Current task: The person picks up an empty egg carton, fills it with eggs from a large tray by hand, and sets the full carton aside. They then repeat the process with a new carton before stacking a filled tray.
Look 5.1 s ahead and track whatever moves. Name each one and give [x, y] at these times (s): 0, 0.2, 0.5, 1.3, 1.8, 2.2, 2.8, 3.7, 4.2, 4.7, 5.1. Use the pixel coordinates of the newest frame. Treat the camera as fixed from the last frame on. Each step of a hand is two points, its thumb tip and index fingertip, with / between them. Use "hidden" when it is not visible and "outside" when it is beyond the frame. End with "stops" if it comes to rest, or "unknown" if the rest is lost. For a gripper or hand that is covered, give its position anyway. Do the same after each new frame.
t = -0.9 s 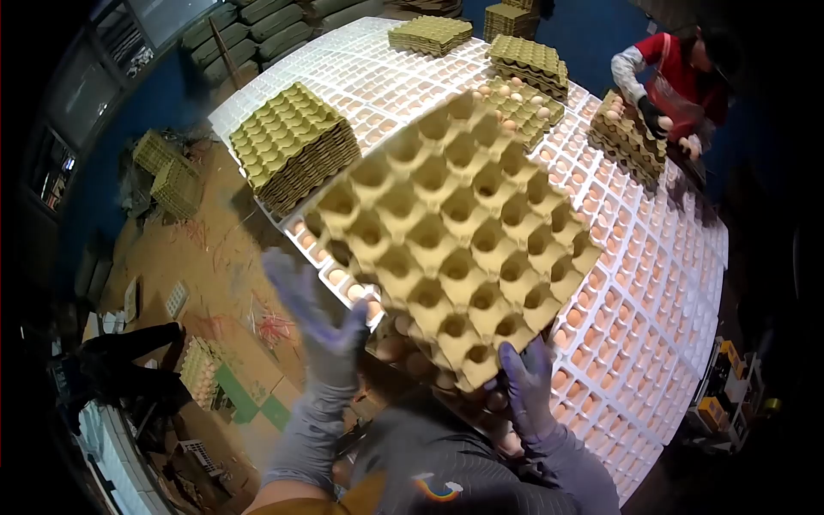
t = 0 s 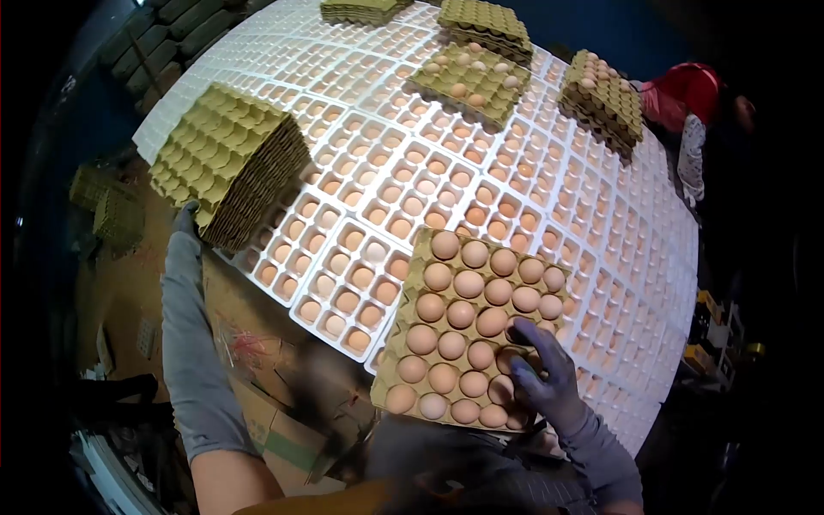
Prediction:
handful of brown eggs: [442, 260] [442, 260] [443, 257] [518, 307] [566, 341] [663, 351] hidden hidden hidden hidden hidden
handful of brown eggs: [472, 268] [472, 268] [497, 236] [483, 284] [619, 364] [670, 380] [684, 321] hidden hidden hidden hidden
handful of brown eggs: hidden hidden hidden hidden hidden hidden hidden [611, 308] [513, 280] [505, 292] [533, 304]
handful of brown eggs: hidden hidden hidden [546, 284] [546, 284] [546, 284] [546, 284] [546, 284] [545, 278] [533, 265] [546, 301]
left hand: [194, 200]/[207, 199] [200, 204]/[193, 200] [436, 250]/[448, 217] [424, 283]/[439, 261] [567, 300]/[566, 319] [668, 343]/[652, 346] [683, 322]/[688, 309] [644, 406]/[650, 393] [509, 272]/[520, 246] [508, 302]/[501, 269] [528, 307]/[534, 287]
right hand: [510, 362]/[520, 319] [481, 279]/[486, 246] [505, 234]/[495, 220] [465, 322]/[473, 298] [621, 372]/[607, 342] [681, 374]/[667, 368] [687, 313]/[690, 304] [691, 306]/[695, 295] [557, 288]/[559, 263] [542, 273]/[544, 251] [558, 308]/[561, 291]

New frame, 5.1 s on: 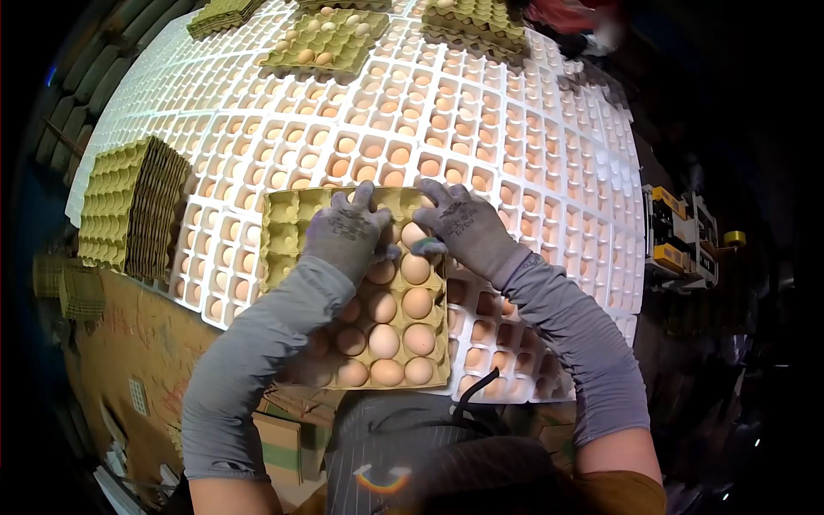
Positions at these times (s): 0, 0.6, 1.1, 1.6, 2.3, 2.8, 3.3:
handful of brown eggs: [382, 237] [518, 240] [607, 170] hidden hidden hidden hidden
handful of brown eggs: [417, 230] [550, 269] [628, 197] hidden hidden hidden hidden
left hand: [381, 242]/[381, 218] [515, 198]/[520, 221] [612, 176]/[604, 163] [618, 154]/[621, 140] [619, 289]/[626, 265] [223, 274]/[212, 258] [306, 270]/[307, 265]
right hand: [429, 235]/[427, 215] [573, 258]/[545, 258] [631, 200]/[633, 195] [626, 174]/[629, 163] [622, 172]/[626, 157] [455, 303]/[445, 282] [466, 292]/[442, 284]

